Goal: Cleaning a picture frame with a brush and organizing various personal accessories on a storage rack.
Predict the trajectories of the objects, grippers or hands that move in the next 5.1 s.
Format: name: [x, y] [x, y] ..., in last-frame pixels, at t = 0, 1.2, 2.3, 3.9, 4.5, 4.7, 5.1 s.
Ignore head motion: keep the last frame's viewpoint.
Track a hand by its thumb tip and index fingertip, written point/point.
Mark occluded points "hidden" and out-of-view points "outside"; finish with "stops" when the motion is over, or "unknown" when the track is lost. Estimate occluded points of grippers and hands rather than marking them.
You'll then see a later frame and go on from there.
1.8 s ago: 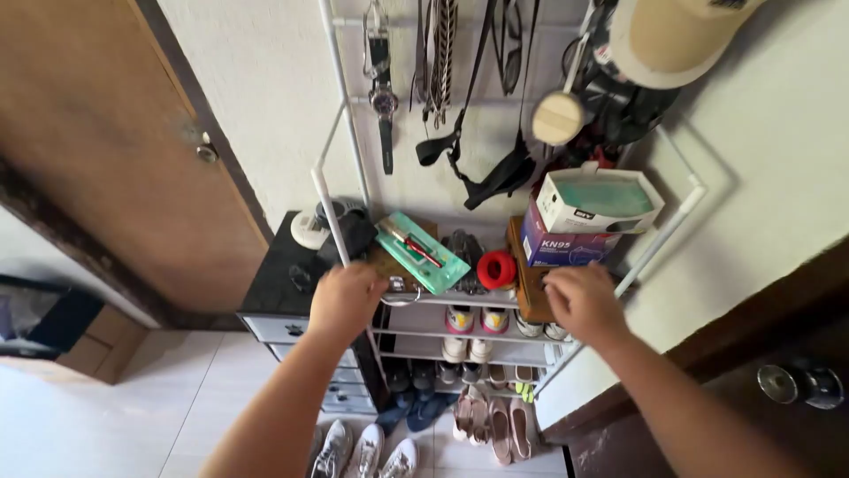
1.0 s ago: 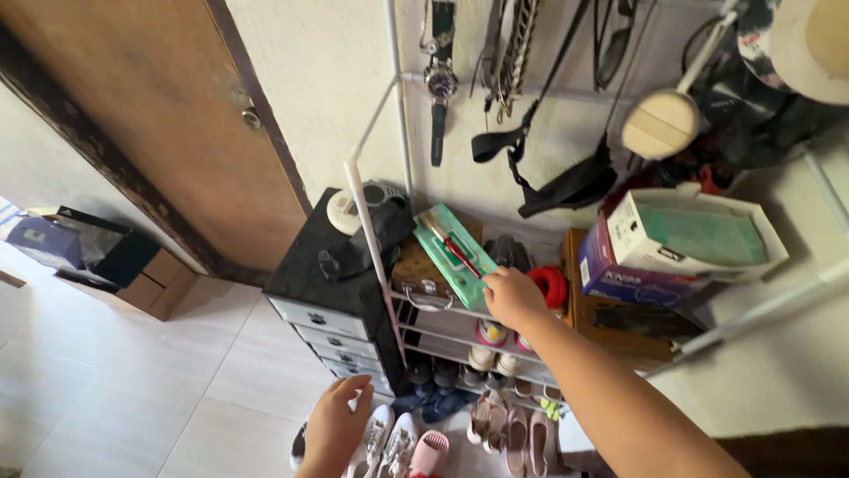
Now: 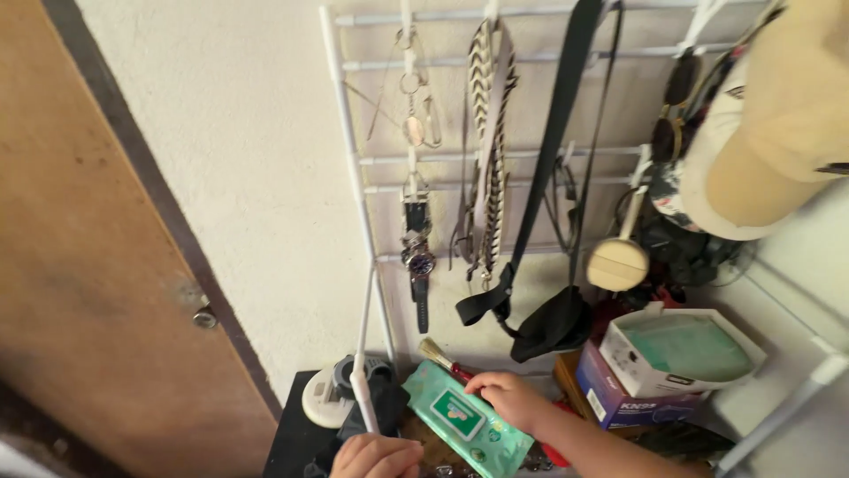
red-handled paintbrush: [455, 368] outside outside hidden outside outside outside
left hand: [418, 454]/[414, 448] outside outside outside outside outside outside
right hand: [483, 391]/[468, 389] outside outside outside outside outside outside

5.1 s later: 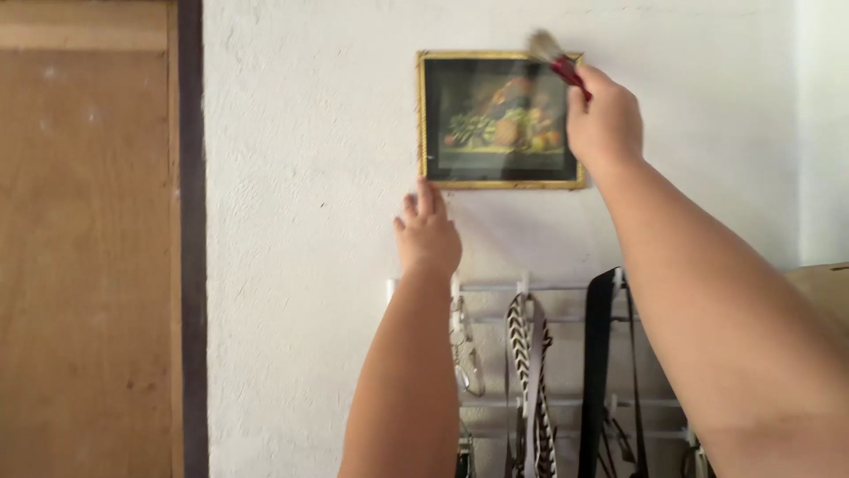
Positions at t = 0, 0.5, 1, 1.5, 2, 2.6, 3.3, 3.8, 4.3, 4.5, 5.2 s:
red-handled paintbrush: [562, 66] [437, 110] [599, 131] [485, 199] [496, 227] [481, 224] [680, 242] outside outside outside outside
left hand: [450, 223]/[428, 182] [442, 230]/[424, 192] [444, 221]/[424, 182] [446, 222]/[427, 183] [440, 216]/[429, 183] [431, 196]/[419, 169] [442, 211]/[433, 183] unknown
right hand: [570, 88]/[571, 72] [463, 124]/[462, 103] [615, 138]/[612, 132] [511, 208]/[506, 198] [525, 248]/[518, 226] [510, 257]/[499, 231] [726, 268]/[716, 241] outside outside outside outside

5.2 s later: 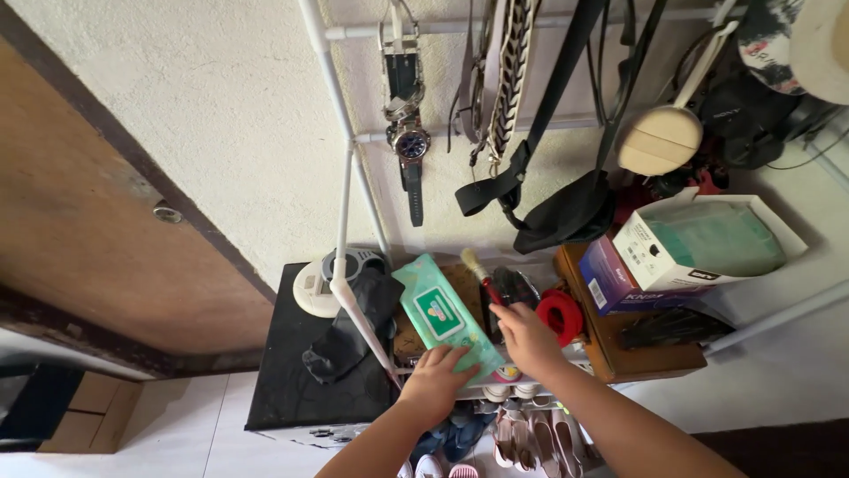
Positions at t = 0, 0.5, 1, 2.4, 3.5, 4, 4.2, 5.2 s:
red-handled paintbrush: [488, 285] [442, 303] stops
green wet wipes pack: [446, 319] [422, 323] stops
clear eyeglasses: outside outside outside [569, 36] [126, 286] [303, 356] [305, 366] [305, 366]
left hand: [450, 390]/[478, 366] [472, 416]/[483, 371] outside [520, 18]/[502, 12] [244, 284]/[225, 249] [332, 362]/[321, 356] [322, 342]/[295, 328] outside
right hand: [501, 325]/[494, 306] [468, 327]/[463, 311] [514, 174]/[507, 157] outside [324, 280]/[294, 228] [369, 276]/[348, 256] [420, 195]/[401, 172] [676, 231]/[642, 223]

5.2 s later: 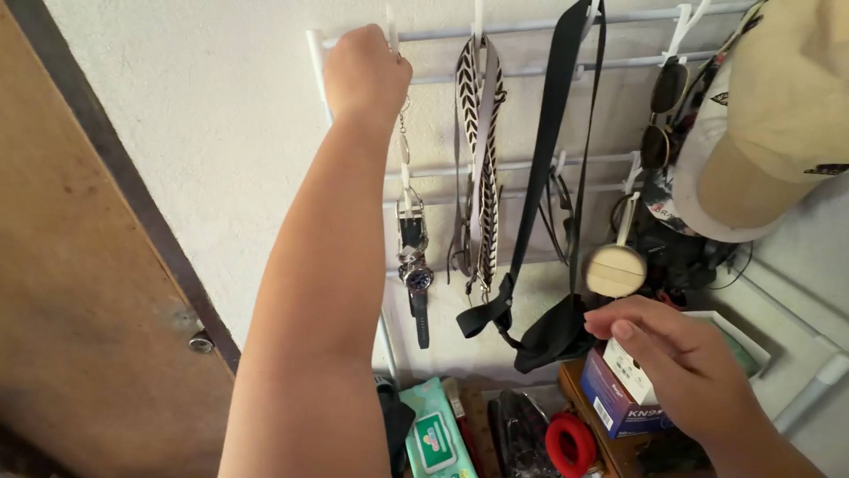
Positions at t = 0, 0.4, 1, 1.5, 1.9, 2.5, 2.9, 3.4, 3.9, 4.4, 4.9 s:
small metal ring: [397, 56] [373, 80] [318, 136] [320, 197] [321, 246] [323, 320] [316, 442] hidden hidden hidden outside
keychain with round pendant: [403, 135] [403, 135] [403, 135] [396, 131] [405, 117] [347, 348] [330, 453] [360, 469] outside outside outside
left hand: [399, 61]/[382, 56] [393, 17]/[384, 25] [338, 142]/[316, 125] [307, 446]/[293, 440] [309, 411]/[294, 400] [346, 327]/[331, 303] [325, 453]/[323, 429] outside outside outside/[328, 466] [384, 263]/[378, 244]
right hand: [620, 327]/[597, 323] [578, 290]/[560, 286] [481, 111]/[485, 100] [405, 95]/[408, 97] [415, 60]/[416, 71] [361, 291]/[360, 296] [338, 437]/[336, 444] [368, 474]/[365, 471] outside outside [422, 233]/[420, 228]

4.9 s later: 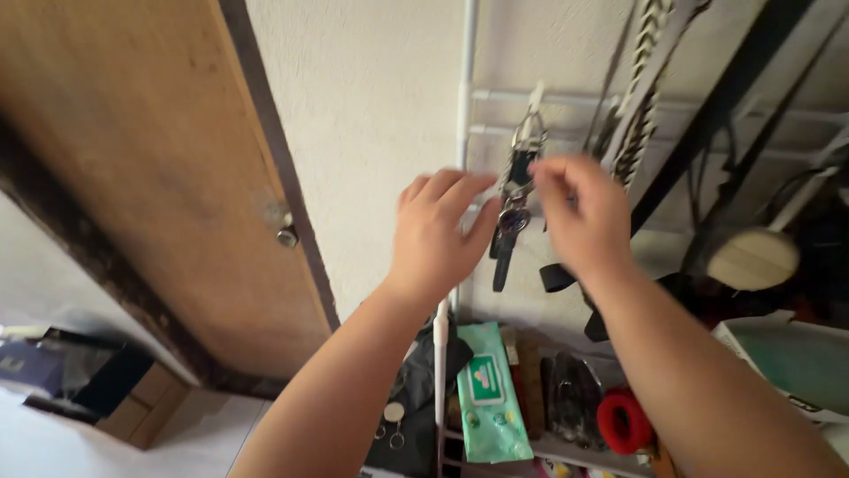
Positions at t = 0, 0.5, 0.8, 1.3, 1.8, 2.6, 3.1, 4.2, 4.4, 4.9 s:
silver metal wristwatch: [525, 157] [522, 134] [523, 131] [544, 137] [502, 397] [446, 426] [420, 458] [360, 348] [376, 354] [357, 347]
left hand: [490, 202]/[489, 179] [507, 140]/[499, 137] [504, 108]/[496, 111] [522, 99]/[513, 79] [486, 393]/[486, 358] [448, 451]/[451, 414] outside/[424, 460] [376, 366]/[377, 368] [371, 369]/[376, 371] [380, 347]/[382, 334]
right hand: [535, 178]/[534, 171] [527, 145]/[543, 120] [543, 124]/[548, 115] [595, 106]/[586, 101] [527, 386]/[513, 376] [459, 427]/[452, 421] [436, 472]/[420, 434] [505, 446]/[491, 420] [513, 438]/[498, 416] [534, 215]/[556, 187]

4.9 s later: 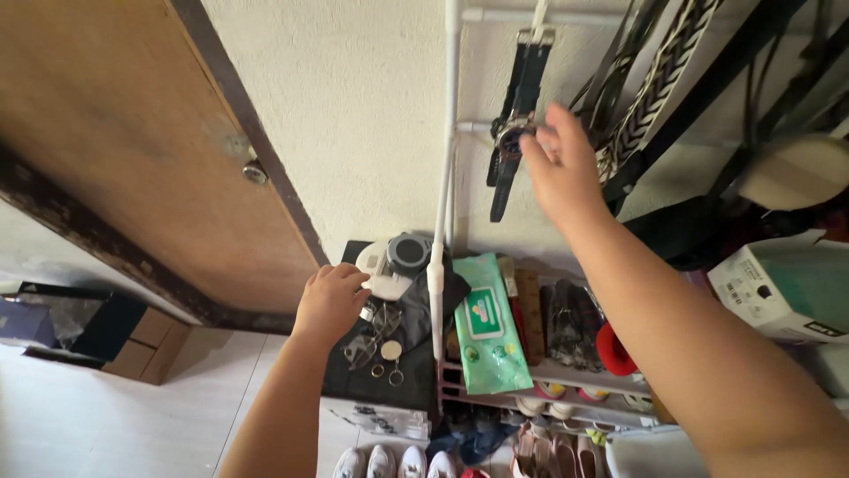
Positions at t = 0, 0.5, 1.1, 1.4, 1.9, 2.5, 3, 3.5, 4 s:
pair of black-strap wristwatches: [515, 139] [504, 145] [518, 120] [457, 194] [339, 336] [309, 343] [334, 338] stops
left hand: [366, 295]/[367, 281] [331, 272]/[330, 262] [328, 267]/[326, 256] [376, 250]/[352, 208] [379, 326]/[372, 273] [325, 333]/[316, 317] [348, 328]/[338, 310] [345, 327]/[324, 310] [342, 315]/[324, 303]
right hand: [525, 141]/[550, 106] [509, 69]/[507, 78] outside/[540, 9] unknown

